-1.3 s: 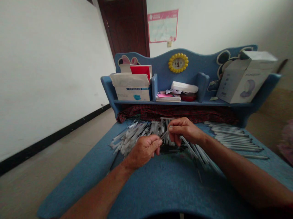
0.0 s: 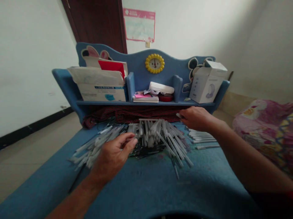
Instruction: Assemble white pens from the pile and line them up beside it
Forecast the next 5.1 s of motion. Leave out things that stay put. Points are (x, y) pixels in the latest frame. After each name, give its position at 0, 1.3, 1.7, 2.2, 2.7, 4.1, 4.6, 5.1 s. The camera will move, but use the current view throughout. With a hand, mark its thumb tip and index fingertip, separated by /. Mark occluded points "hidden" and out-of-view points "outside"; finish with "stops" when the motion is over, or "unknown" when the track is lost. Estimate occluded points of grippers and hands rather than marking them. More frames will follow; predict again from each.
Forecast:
thin black ink refill: hidden hidden hidden hidden (149, 141) (150, 134) (148, 135) (144, 141)
left hand: (136, 142)/(135, 136) (129, 149)/(130, 150) (124, 158)/(123, 162) (124, 153)/(125, 155) (134, 158)/(134, 158) (138, 143)/(136, 138) (128, 141)/(130, 140) (137, 142)/(135, 137)
right hand: (183, 119)/(185, 120) (153, 156)/(153, 158) (151, 156)/(150, 159) (154, 153)/(153, 154) (156, 143)/(156, 145) (157, 138)/(156, 142) (155, 139)/(152, 141) (151, 143)/(145, 145)

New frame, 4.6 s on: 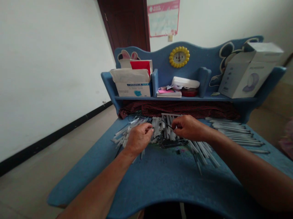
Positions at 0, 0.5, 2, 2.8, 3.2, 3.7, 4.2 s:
translucent white pen barrel: hidden hidden (175, 117) (169, 130) (161, 126) (152, 120) (150, 120)
thin black ink refill: (170, 126) (166, 130) (167, 163) (165, 166) (164, 154) (160, 142) hidden
left hand: (153, 130)/(154, 128) (161, 130)/(159, 127) (172, 146)/(163, 140) (172, 147)/(169, 142) (166, 139)/(164, 136) (158, 132)/(156, 129) (158, 130)/(156, 129)
right hand: (177, 130)/(174, 132) (173, 133)/(167, 134) (175, 109)/(178, 116) (168, 121)/(172, 127) (164, 125)/(166, 117) (162, 160)/(149, 130) (167, 140)/(167, 134)

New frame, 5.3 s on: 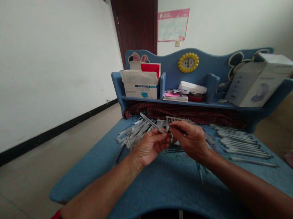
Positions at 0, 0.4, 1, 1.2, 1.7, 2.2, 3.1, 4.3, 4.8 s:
left hand: (168, 135)/(166, 131) (167, 137)/(166, 133) (161, 130)/(159, 129) (162, 131)/(160, 129) (163, 131)/(160, 130) (166, 133)/(163, 131) (168, 136)/(165, 133) (166, 133)/(165, 133) (166, 133)/(166, 133)
right hand: (172, 130)/(169, 128) (169, 133)/(166, 136) (170, 135)/(167, 136) (168, 136)/(165, 137) (168, 136)/(164, 137) (169, 137)/(165, 138) (167, 132)/(169, 143) (166, 132)/(166, 144) (166, 132)/(166, 139)

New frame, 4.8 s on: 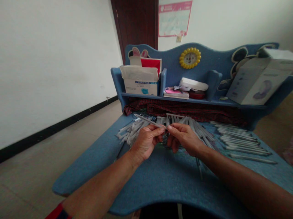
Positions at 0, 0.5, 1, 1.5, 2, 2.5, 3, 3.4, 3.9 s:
translucent white pen barrel: (150, 121) (150, 121) (152, 120) (151, 120) (144, 115) (142, 115) (150, 121) (154, 127) (166, 139)
small black end plug: hidden hidden hidden hidden (154, 131) (147, 133) (148, 140) (149, 145) (153, 159)
left hand: (166, 130)/(166, 129) (167, 130)/(166, 129) (168, 131)/(167, 129) (158, 121)/(155, 121) (149, 114)/(150, 112) (148, 114)/(149, 113) (156, 121)/(156, 120) (159, 127)/(161, 126) (172, 144)/(174, 145)
right hand: (166, 128)/(166, 135) (164, 132)/(167, 136) (168, 130)/(168, 139) (166, 130)/(166, 139) (158, 140)/(160, 152) (146, 151)/(150, 150) (149, 155)/(149, 152) (167, 147)/(167, 147) (181, 117)/(181, 118)

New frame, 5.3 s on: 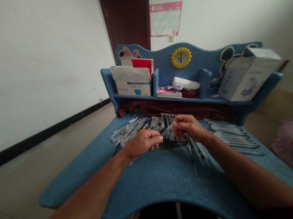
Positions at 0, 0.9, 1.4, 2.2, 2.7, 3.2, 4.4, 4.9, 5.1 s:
translucent white pen barrel: (161, 136) (162, 141) (161, 129) (226, 128) hidden hidden hidden hidden hidden
clear pen cap: (172, 127) (173, 135) (169, 120) hidden hidden hidden hidden hidden hidden
translucent white pen barrel: hidden hidden hidden hidden hidden hidden (158, 125) (148, 124) (145, 122)
left hand: (163, 139)/(162, 146) (165, 143)/(163, 150) (162, 133)/(160, 141) (158, 130)/(158, 130) (148, 125)/(149, 127) (149, 133)/(149, 135) (156, 130)/(156, 131) (148, 120)/(148, 122) (146, 119)/(145, 121)
right hand: (172, 126)/(175, 128) (175, 135)/(176, 139) (167, 124)/(168, 129) (231, 129)/(227, 132) (228, 130)/(223, 132) (198, 136)/(199, 136) (166, 124)/(166, 121) (164, 144)/(161, 139) (176, 146)/(176, 148)

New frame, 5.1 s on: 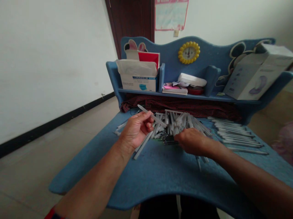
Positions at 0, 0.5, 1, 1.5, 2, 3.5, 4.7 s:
translucent white pen barrel: (152, 116) (153, 118) (150, 118) (157, 123) (152, 114) (138, 105) (147, 110)
thin black ink refill: hidden (172, 140) (172, 132) (173, 133) hidden hidden hidden
left hand: (152, 113)/(151, 115) (154, 116)/(153, 117) (151, 114)/(148, 117) (157, 121)/(156, 123) (148, 115)/(152, 115) (134, 106)/(138, 106) (144, 111)/(148, 111)
right hand: (181, 141)/(180, 143) (180, 143)/(179, 144) (181, 137)/(181, 142) (181, 136)/(181, 140) (168, 118)/(167, 120) (165, 132)/(164, 132) (173, 122)/(176, 120)

